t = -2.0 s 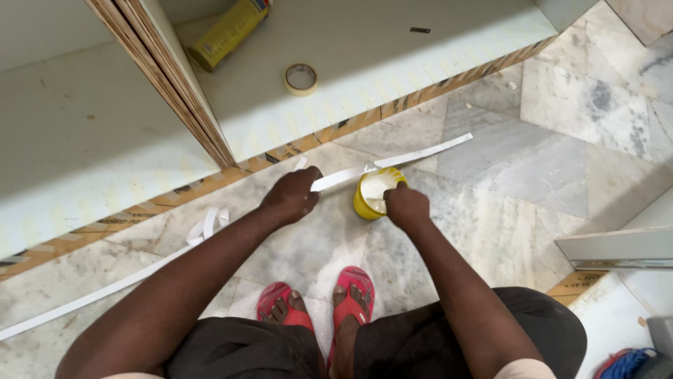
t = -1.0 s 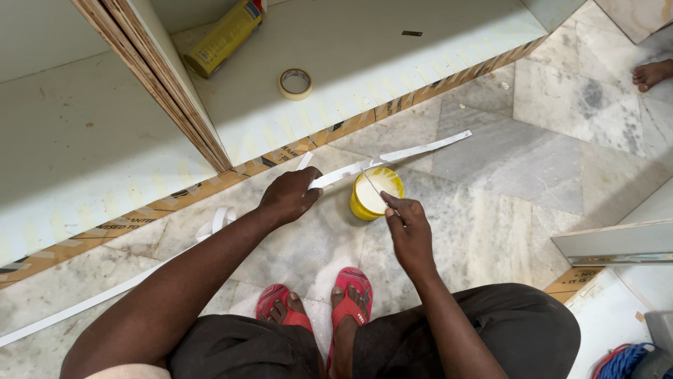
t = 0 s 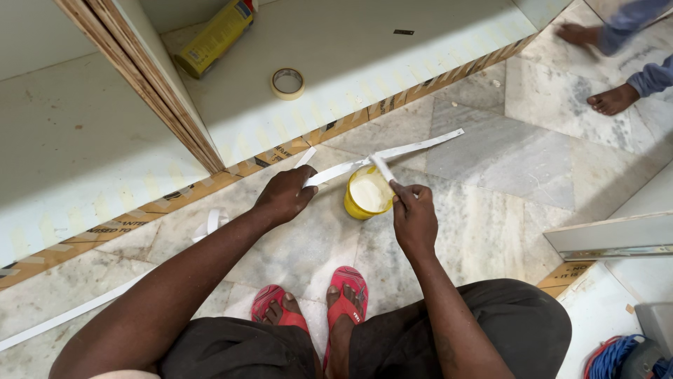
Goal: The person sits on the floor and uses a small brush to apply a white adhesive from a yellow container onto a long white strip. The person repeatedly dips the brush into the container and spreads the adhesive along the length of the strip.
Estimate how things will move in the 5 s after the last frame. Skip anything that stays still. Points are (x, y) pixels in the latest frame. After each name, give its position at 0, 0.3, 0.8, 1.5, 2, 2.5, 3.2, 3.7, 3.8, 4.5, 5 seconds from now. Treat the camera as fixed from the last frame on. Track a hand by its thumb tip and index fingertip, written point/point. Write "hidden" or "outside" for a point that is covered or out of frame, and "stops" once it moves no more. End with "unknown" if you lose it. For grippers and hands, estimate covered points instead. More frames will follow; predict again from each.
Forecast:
flat wooden glue spreader: (386, 175) (400, 166) (377, 179) (394, 184) (375, 181) (377, 180) (392, 194) (380, 178) (378, 177) (360, 187) (391, 174)
right hand: (397, 199)/(394, 183) (404, 194)/(404, 176) (370, 207)/(378, 184) (398, 207)/(397, 192) (381, 203)/(379, 191) (385, 207)/(382, 191) (392, 201)/(393, 185) (389, 199)/(386, 185) (388, 200)/(384, 185) (372, 204)/(365, 190) (402, 197)/(397, 180)

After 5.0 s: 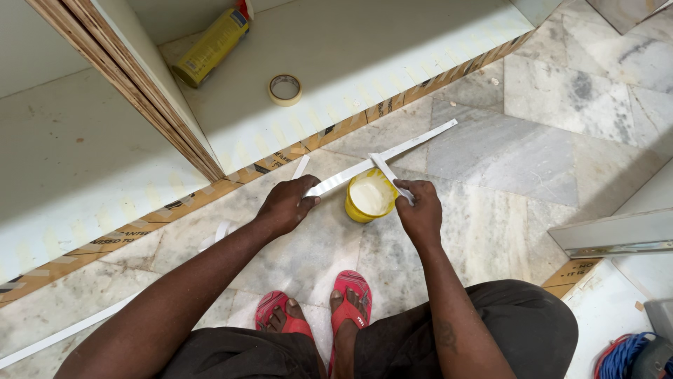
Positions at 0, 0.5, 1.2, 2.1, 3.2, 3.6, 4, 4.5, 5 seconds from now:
flat wooden glue spreader: (390, 177) (359, 187) (378, 191) (351, 214) (380, 181) (361, 176) (372, 172) (377, 171) (398, 161)
long white edge strip: (319, 189) (318, 190) (320, 187) (318, 186) (328, 191) (316, 200) (283, 215) stops
curled white strip offcut: (221, 231) (221, 231) (221, 231) (221, 231) (221, 231) (221, 231) (221, 231) (236, 247) (187, 263)
left hand: (318, 199)/(317, 189) (317, 199)/(317, 188) (318, 199)/(316, 190) (315, 198)/(314, 188) (333, 203)/(329, 187) (325, 215)/(319, 185) (276, 242)/(276, 211) (219, 245)/(216, 242) (124, 327)/(107, 331)
right hand: (402, 200)/(397, 182) (379, 211)/(369, 193) (374, 210)/(379, 194) (352, 246)/(359, 223) (352, 205)/(356, 200) (335, 199)/(337, 189) (343, 190)/(346, 178) (350, 188)/(354, 175) (369, 177)/(372, 162)

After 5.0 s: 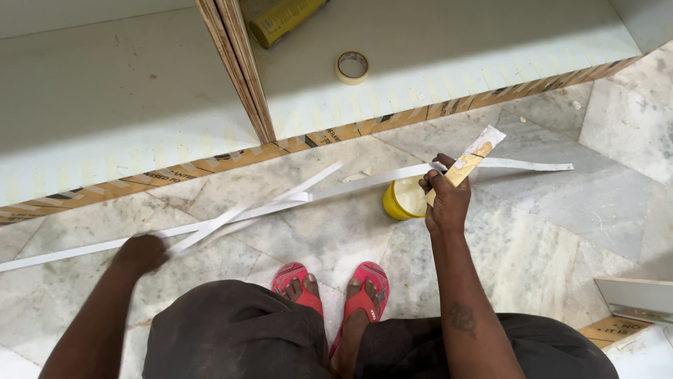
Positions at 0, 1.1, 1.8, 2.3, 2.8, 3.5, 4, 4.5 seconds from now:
flat wooden glue spreader: (468, 162) (472, 159) (475, 160) (482, 158) (481, 159) (481, 161) (481, 165) (540, 133)
long white edge strip: (342, 188) (336, 187) (335, 194) (335, 191) (340, 191) (328, 197) (353, 190) (349, 165)
curled white strip offcut: (240, 213) (237, 211) (238, 199) stops
left hand: (173, 255)/(158, 255) (217, 217)/(218, 214) (141, 261)/(132, 239) (327, 185)/(329, 187) (333, 187)/(331, 190) (312, 179)/(308, 173) (343, 206)/(338, 191) (347, 179)/(342, 167)
right hand: (432, 172)/(439, 157) (438, 166)/(447, 150) (440, 167)/(450, 151) (446, 164)/(458, 146) (447, 165)/(458, 148) (447, 166)/(457, 150) (449, 169)/(458, 152) (542, 153)/(517, 149)

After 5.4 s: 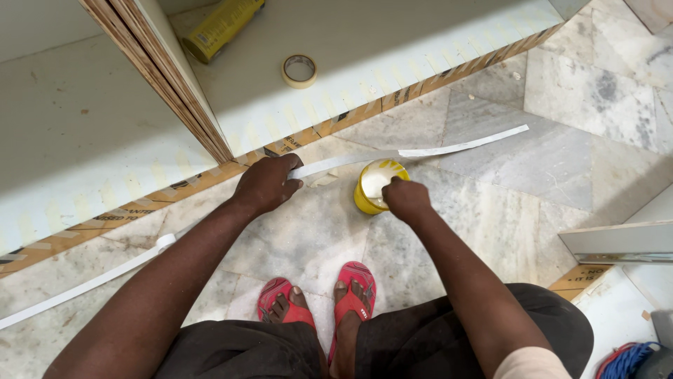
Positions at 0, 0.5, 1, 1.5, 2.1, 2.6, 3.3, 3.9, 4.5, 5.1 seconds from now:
flat wooden glue spreader: (381, 198) (410, 199) (409, 178) (375, 184) (369, 189) (389, 186) (418, 176) (414, 180) (397, 181) (398, 188)
long white edge strip: (301, 172) (301, 172) (302, 174) (302, 175) (301, 176) (302, 180) stops
left hand: (301, 184)/(296, 171) (300, 186)/(296, 174) (301, 188)/(296, 177) (304, 188)/(298, 179) (301, 189)/(297, 178) (303, 193)/(296, 185) (302, 196)/(295, 189) stops
right hand: (391, 197)/(391, 197) (414, 190)/(408, 192) (416, 187)/(414, 180) (367, 208)/(375, 192) (373, 218)/(373, 199) (387, 211)/(388, 193) (418, 194)/(420, 181) (416, 198)/(417, 187) (400, 200)/(398, 188) (401, 192)/(394, 180)

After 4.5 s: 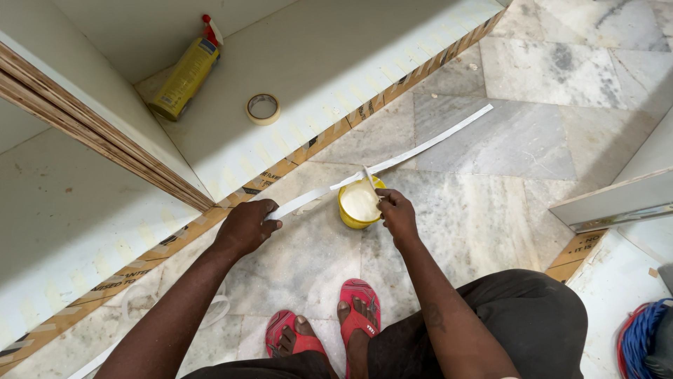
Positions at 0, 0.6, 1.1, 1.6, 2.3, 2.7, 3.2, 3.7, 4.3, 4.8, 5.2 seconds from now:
flat wooden glue spreader: (373, 186) (375, 193) (374, 187) (384, 188) (388, 187) (369, 211) (372, 206) (376, 208) (356, 196) (347, 194) (345, 193)
right hand: (380, 204)/(376, 193) (378, 197)/(370, 187) (378, 199)/(377, 187) (391, 202)/(390, 192) (392, 195)/(389, 187) (378, 215)/(370, 205) (378, 214)/(376, 202) (383, 219)/(380, 209) (367, 217)/(363, 201) (357, 211)/(350, 197) (350, 217)/(350, 201)

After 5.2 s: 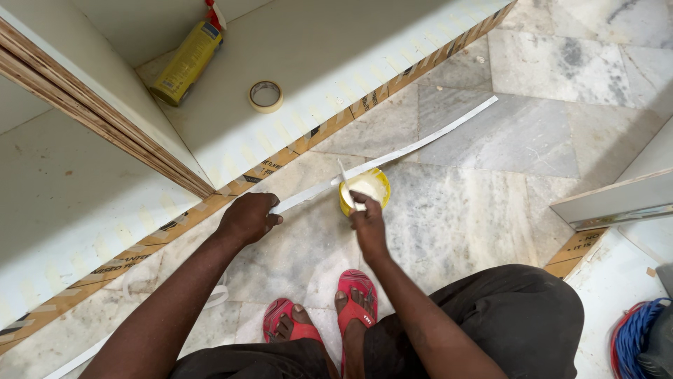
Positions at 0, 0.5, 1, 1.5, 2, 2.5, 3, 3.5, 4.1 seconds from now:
flat wooden glue spreader: (348, 187) (350, 191) (347, 191) (328, 208) (328, 200) (370, 193) (362, 193) (402, 186) (312, 214)
left hand: (281, 220)/(274, 213) (281, 221)/(275, 210) (282, 222)/(275, 211) (282, 221)/(275, 211) (283, 221)/(275, 213) (282, 223)/(272, 207) (285, 216)/(271, 212) (273, 217)/(268, 207) (262, 222)/(263, 210)
right hand: (352, 211)/(352, 195) (361, 217)/(358, 201) (360, 211)/(354, 195) (339, 236)/(335, 216) (343, 228)/(337, 213) (387, 196)/(384, 192) (376, 193)/(371, 193) (420, 185)/(409, 184) (328, 246)/(320, 227)

